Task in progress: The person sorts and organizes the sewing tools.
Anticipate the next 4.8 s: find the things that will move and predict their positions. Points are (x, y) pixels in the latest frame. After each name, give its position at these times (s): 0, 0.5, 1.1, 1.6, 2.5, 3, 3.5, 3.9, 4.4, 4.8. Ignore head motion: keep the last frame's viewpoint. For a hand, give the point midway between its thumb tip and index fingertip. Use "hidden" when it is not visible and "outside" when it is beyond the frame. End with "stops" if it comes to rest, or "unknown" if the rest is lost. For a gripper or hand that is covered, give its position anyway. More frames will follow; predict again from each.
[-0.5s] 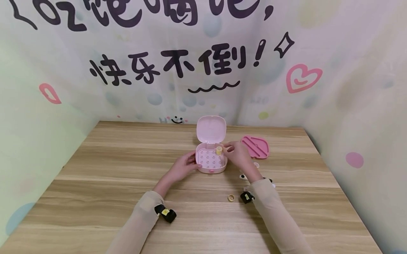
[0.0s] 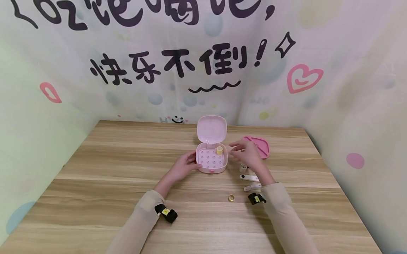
peach thread spool: (256, 166) (256, 166) (256, 166) (256, 166) (255, 166) (256, 166) (257, 166) (258, 163) (258, 157) (256, 153)
right hand: (229, 149) (240, 149) (254, 154) (258, 161) (255, 165) (256, 165) (257, 165) (258, 164) (259, 157) (256, 151)

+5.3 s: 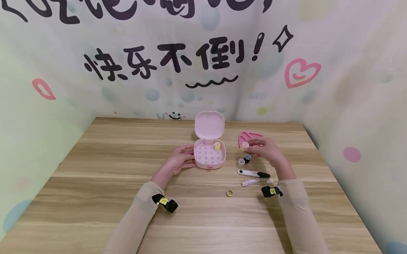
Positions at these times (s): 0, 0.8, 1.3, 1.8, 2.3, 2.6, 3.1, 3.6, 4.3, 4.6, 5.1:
peach thread spool: (245, 146) (230, 143) (222, 142) (217, 142) (212, 142) (211, 144) stops
right hand: (245, 146) (229, 142) (221, 141) (217, 140) (211, 141) (211, 142) (210, 144) stops

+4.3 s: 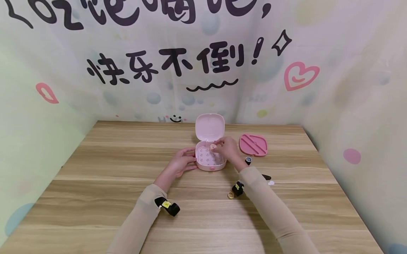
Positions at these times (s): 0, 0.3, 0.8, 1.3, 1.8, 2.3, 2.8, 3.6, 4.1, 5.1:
right hand: (212, 147) (213, 147) (213, 147) (217, 147) (225, 147) (233, 147) (240, 147) (247, 155) (249, 159) (248, 161)

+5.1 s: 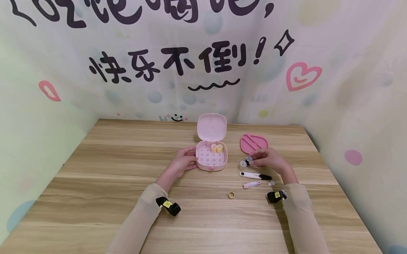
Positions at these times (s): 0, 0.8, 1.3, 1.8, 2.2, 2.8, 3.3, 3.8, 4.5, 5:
black thread spool: (249, 161) (250, 160) (251, 157) (251, 153) (250, 151) (248, 149) (245, 147) (239, 145) (233, 144) (229, 144)
right hand: (249, 161) (250, 159) (251, 156) (251, 153) (250, 150) (248, 149) (244, 146) (239, 145) (233, 143) (229, 144)

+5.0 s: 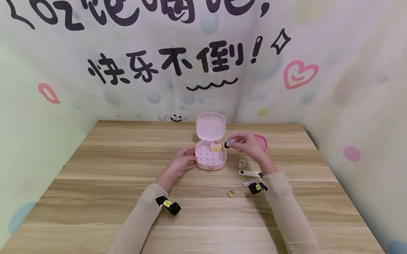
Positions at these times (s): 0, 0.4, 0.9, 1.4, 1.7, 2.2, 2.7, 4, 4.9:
black thread spool: (228, 143) (223, 144) (218, 144) (215, 143) (213, 143) (210, 143) (208, 144) (207, 146) (207, 147)
right hand: (228, 143) (223, 143) (218, 143) (214, 143) (212, 142) (209, 143) (207, 144) stops

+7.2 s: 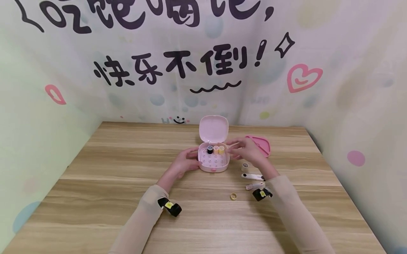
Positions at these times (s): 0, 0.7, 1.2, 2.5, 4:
right hand: (227, 148) (237, 151) (243, 156) (244, 166) (242, 162)

